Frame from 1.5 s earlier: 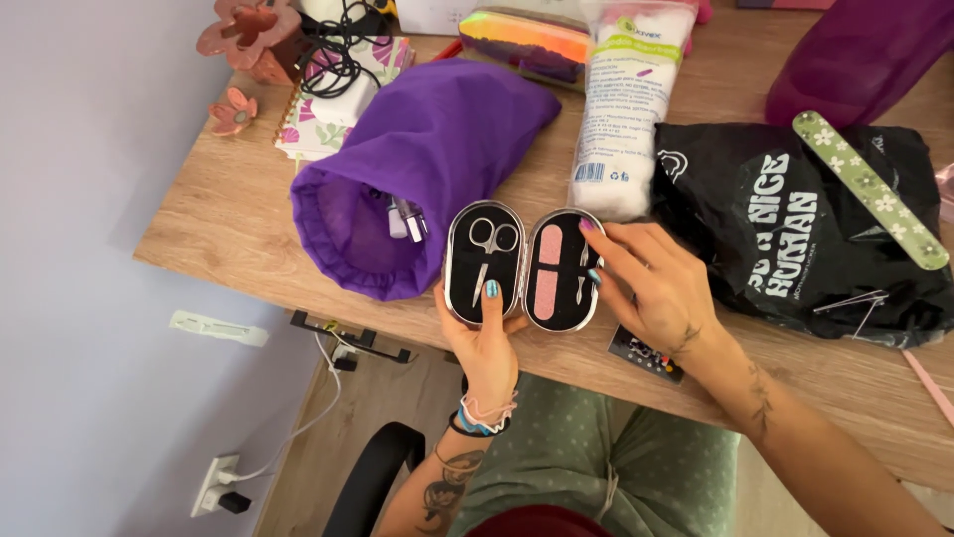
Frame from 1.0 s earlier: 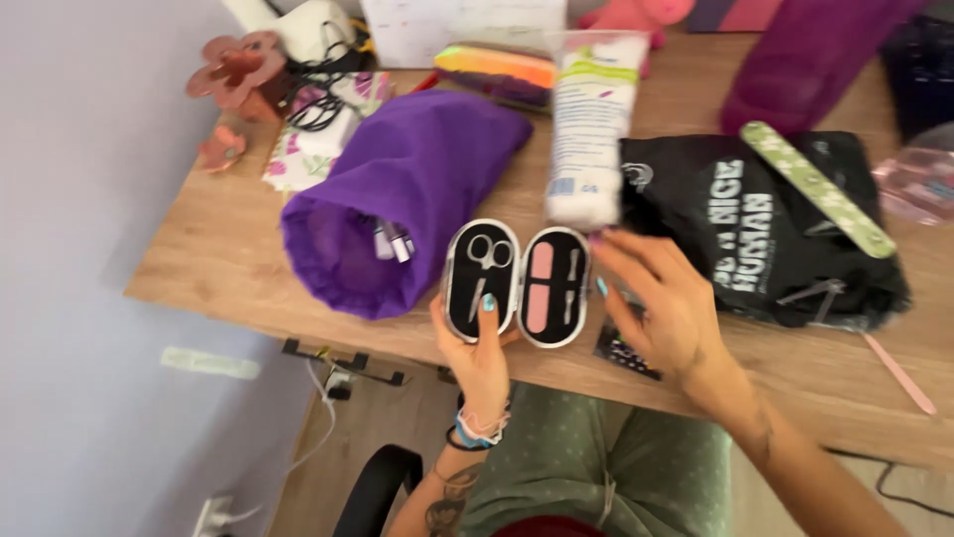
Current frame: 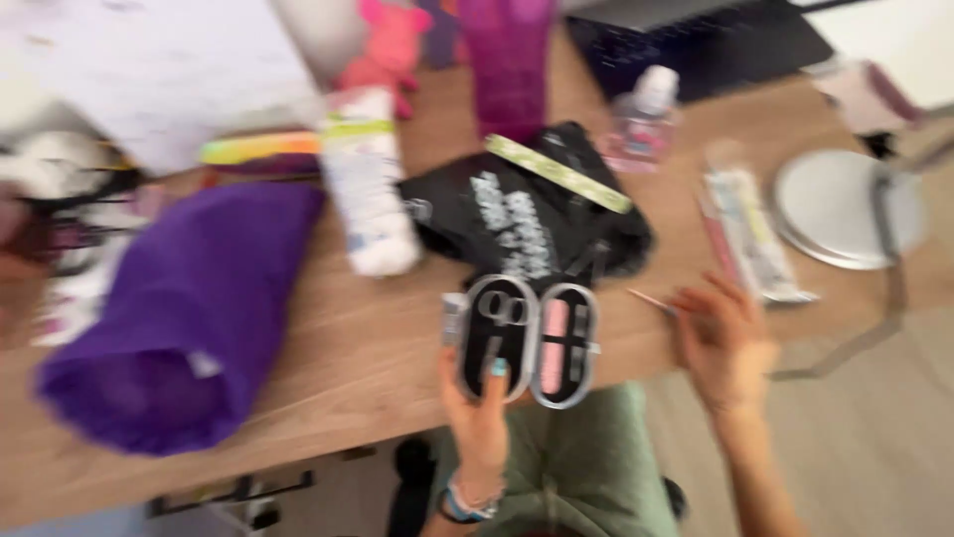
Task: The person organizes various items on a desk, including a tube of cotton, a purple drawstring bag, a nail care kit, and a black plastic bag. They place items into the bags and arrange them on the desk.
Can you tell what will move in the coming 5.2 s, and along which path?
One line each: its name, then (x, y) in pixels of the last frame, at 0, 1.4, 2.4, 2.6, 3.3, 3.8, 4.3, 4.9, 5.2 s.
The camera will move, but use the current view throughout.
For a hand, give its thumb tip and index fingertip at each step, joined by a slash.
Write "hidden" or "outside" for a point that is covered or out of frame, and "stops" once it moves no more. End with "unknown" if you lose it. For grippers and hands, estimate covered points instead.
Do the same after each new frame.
pink oval manicure case: (528, 342) (500, 337) (505, 335) (505, 333) (502, 331) (507, 338) (522, 362) (505, 383) (484, 386)
slim pale pink manicure tool: (651, 301) (582, 325) (577, 317) (563, 324) (550, 345) (547, 341) (540, 362) (535, 399) (535, 407)
metal nail clipper: (590, 260) (590, 260) (590, 260) (590, 260) (590, 260) (590, 260) (596, 265) (537, 360) (515, 362)
left hand: (495, 366)/(464, 344) (479, 349)/(456, 326) (478, 346)/(455, 325) (470, 342)/(452, 323) (465, 341)/(443, 322) (471, 344)/(463, 321) (481, 353)/(480, 321) (489, 383)/(492, 348) (507, 368)/(510, 336)
right hand: (682, 308)/(682, 299) (614, 313)/(612, 306) (584, 304)/(604, 283) (564, 325)/(576, 293) (577, 341)/(568, 302) (603, 282)/(587, 254) (600, 283)/(606, 269) (548, 349)/(545, 343) (531, 357)/(523, 354)

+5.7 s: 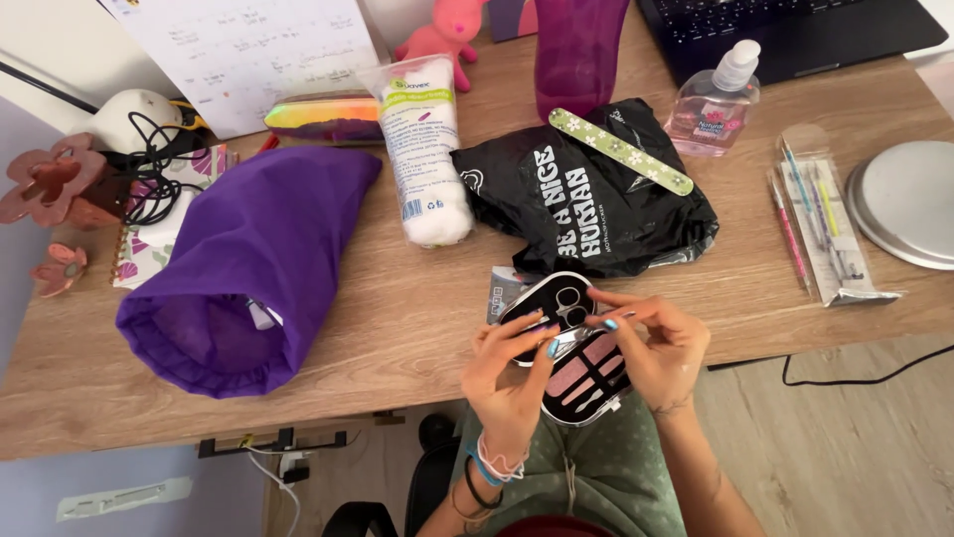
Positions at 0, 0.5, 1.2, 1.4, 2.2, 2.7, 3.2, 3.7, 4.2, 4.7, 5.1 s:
pink oval manicure case: (566, 349) (566, 349) (566, 349) (566, 349) (557, 348) (564, 359) (569, 373) (554, 367) (544, 352) (557, 342) (559, 341)
slim pale pink manicure tool: (590, 379) (590, 379) (590, 379) (590, 379) (590, 379) (584, 392) (583, 401) (570, 403) (570, 389) (576, 383) (580, 379)
metal nail clipper: (574, 336) (583, 334) (583, 334) (587, 340) (633, 336) (608, 314) (587, 317) (528, 320) (529, 324) (536, 312) (541, 305)
left hand: (552, 340)/(551, 337) (570, 373)/(568, 347) (596, 388)/(592, 368) (590, 378)/(586, 354) (544, 332)/(507, 292) (555, 338)/(541, 331) (565, 362)/(545, 334) (563, 374)/(518, 297) (527, 356)/(515, 338) (538, 353)/(530, 319) (561, 389)/(532, 307)
right hand: (611, 312)/(610, 327) (620, 325)/(618, 331) (618, 339)/(596, 324) (609, 349)/(594, 338) (676, 318)/(652, 321) (615, 312)/(607, 296) (578, 321)/(589, 306) (532, 328)/(534, 330) (603, 342)/(605, 307) (576, 422)/(602, 310) (585, 412)/(593, 316)

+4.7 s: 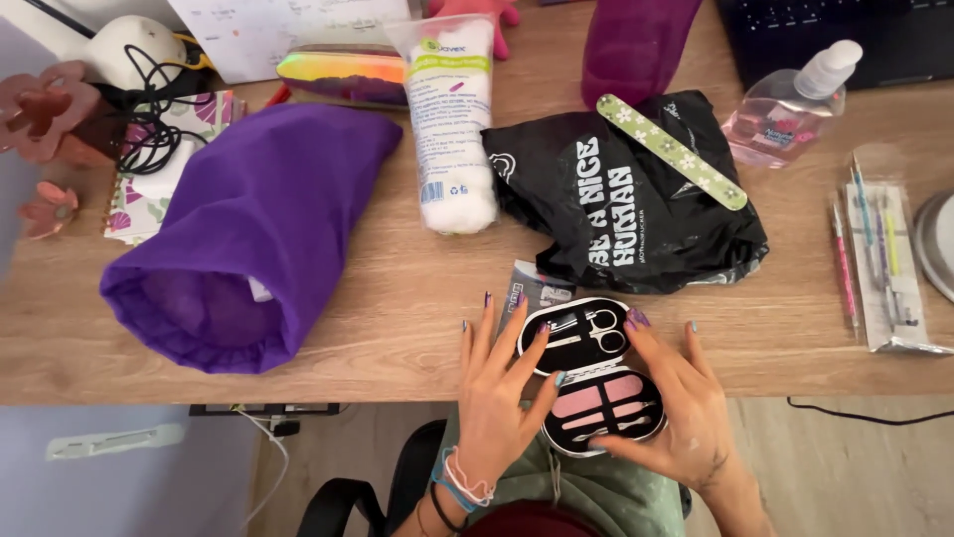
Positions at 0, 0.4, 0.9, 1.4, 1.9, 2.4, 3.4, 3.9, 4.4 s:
pink oval manicure case: (590, 376) (588, 375) (569, 356) (572, 366) (543, 384) (460, 312) (439, 315) stops
green floral nail file: (671, 152) (671, 152) (671, 152) (671, 152) (671, 152) (671, 152) (665, 266) (666, 428) (681, 333)
black printed plastic bag: (626, 197) (626, 197) (626, 197) (626, 197) (626, 197) (626, 197) (647, 246) (664, 238) (653, 258)
left hand: (558, 369)/(552, 330) (582, 416)/(558, 320) (555, 372)/(540, 323) (569, 403)/(559, 349) (543, 390)/(537, 366) (466, 328)/(474, 317) (641, 377)/(664, 297) (548, 265)/(580, 246) (560, 247)/(567, 252)
right hand: (589, 444)/(632, 330) (598, 432)/(622, 335) (597, 366)/(641, 312) (604, 375)/(640, 316) (585, 384)/(588, 353) (668, 260)/(664, 242) (737, 320)/(767, 324) (708, 521)/outside (698, 334)/(693, 368)

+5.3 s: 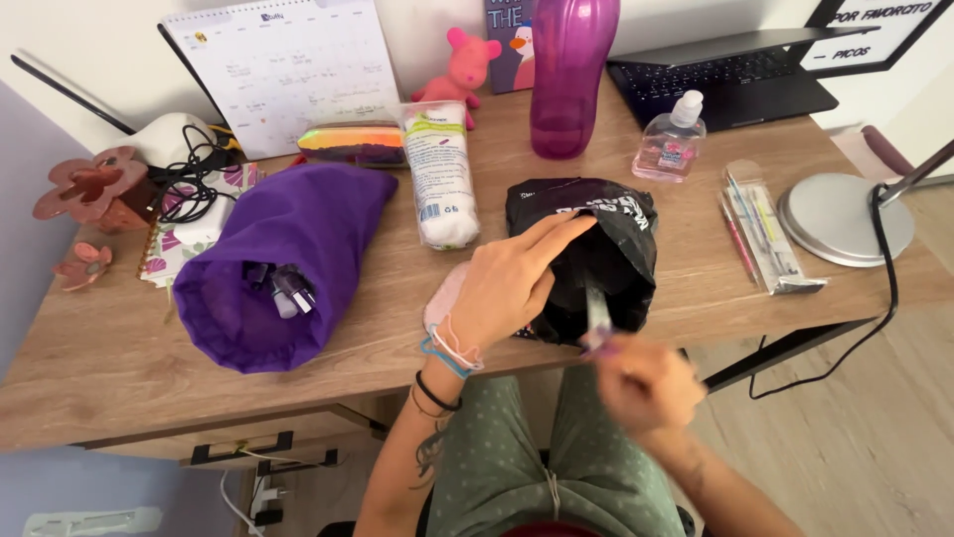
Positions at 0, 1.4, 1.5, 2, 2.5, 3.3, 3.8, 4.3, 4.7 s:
pink oval manicure case: (444, 298) (468, 303) (462, 315) (459, 426) (593, 349) (419, 379) (430, 336) (417, 335) (417, 335)
nail sticker packet: (521, 302) (521, 302) (521, 302) (521, 302) (521, 302) (521, 302) (500, 345) (608, 364) hidden
left hand: (534, 265)/(596, 221) (482, 335)/(456, 283) (478, 347)/(444, 293) (459, 470)/(428, 387) (533, 312)/(552, 293) (396, 368)/(378, 338) (413, 326)/(399, 305) (529, 349)/(558, 326) (520, 312)/(552, 288)
right hand: (601, 342)/(606, 372) (507, 394)/(497, 389) (509, 392)/(499, 383) (477, 416)/(474, 415) (624, 384)/(616, 360) (471, 378)/(460, 362) (518, 378)/(491, 388) (641, 391)/(644, 403) (601, 284)/(612, 286)

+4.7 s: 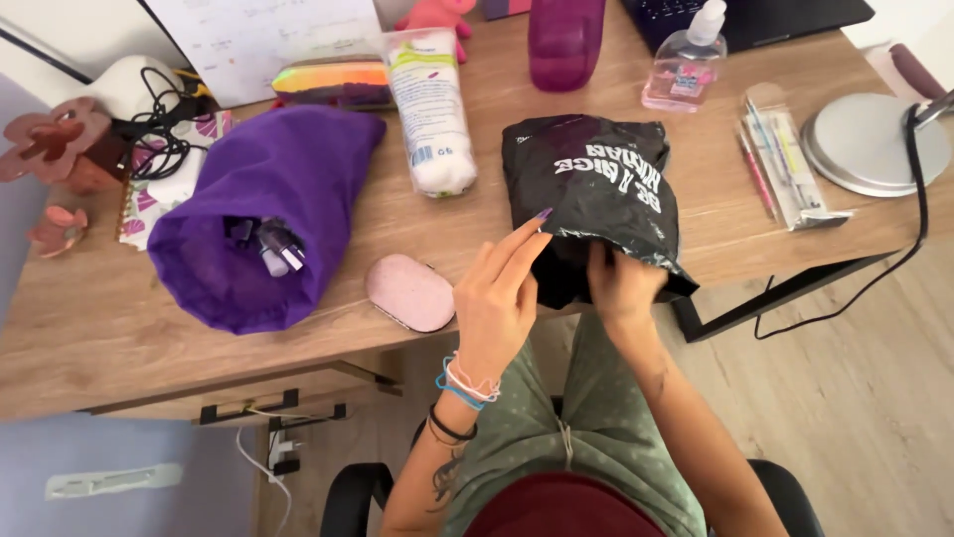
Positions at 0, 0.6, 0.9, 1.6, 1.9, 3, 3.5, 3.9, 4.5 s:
clear pack of nail art tools: (787, 161) (787, 161) (787, 161) (768, 169) (768, 188) (792, 205) (759, 261) (782, 267) (759, 291)
bright pink nail art brush: (757, 176) (757, 176) (757, 176) (757, 176) (730, 205) (842, 300) (833, 274) (884, 271) outside
left hand: (517, 260)/(549, 234) (635, 329)/(664, 330) (791, 295)/(828, 224) (755, 244)/(766, 179) (748, 282)/(793, 220) (839, 323)/(841, 252) (797, 317)/(800, 319) (728, 307)/(776, 273) (778, 301)/(791, 260)
right hand: (602, 229)/(614, 230) (768, 296)/(766, 295) (831, 223)/(843, 186) (760, 216)/(765, 218) (798, 252)/(792, 240) (859, 288)/(823, 293) (784, 302)/(815, 304) (809, 303)/(860, 304) outside/(939, 328)

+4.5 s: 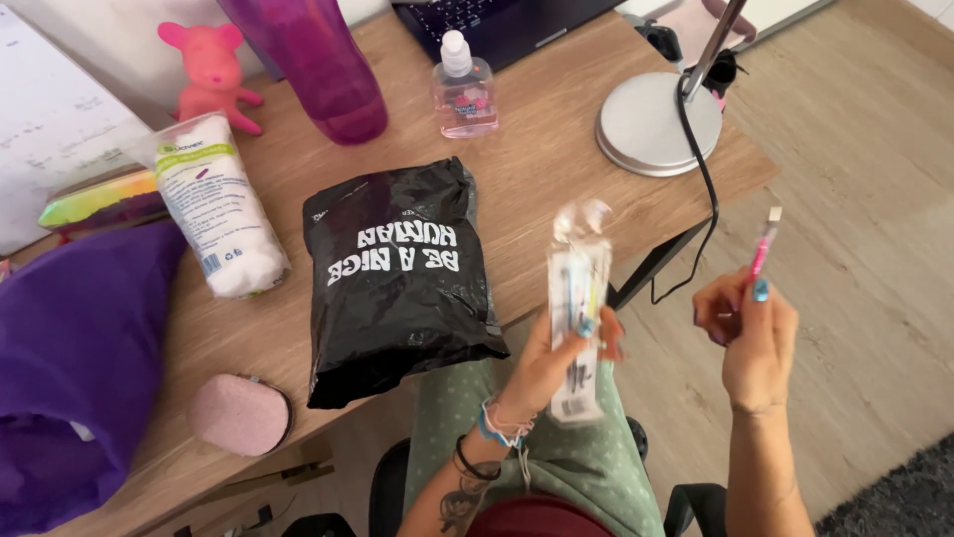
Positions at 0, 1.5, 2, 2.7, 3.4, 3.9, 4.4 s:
clear pack of nail art tools: (578, 321) (610, 392) (596, 389) (594, 372) (595, 376) stops
bright pink nail art brush: (759, 260) (637, 305) (598, 355) (586, 358) (587, 364) stops
left hand: (593, 329)/(600, 281) (596, 347)/(662, 381) (581, 338)/(647, 370) (572, 320)/(626, 378) (574, 321)/(623, 390) (578, 328)/(625, 388) (574, 331)/(625, 383)
right hand: (757, 276)/(735, 316) (636, 297)/(655, 251) (630, 290)/(620, 281) (653, 288)/(644, 261) (611, 312)/(619, 294) (613, 317)/(622, 302) (614, 313)/(614, 307)

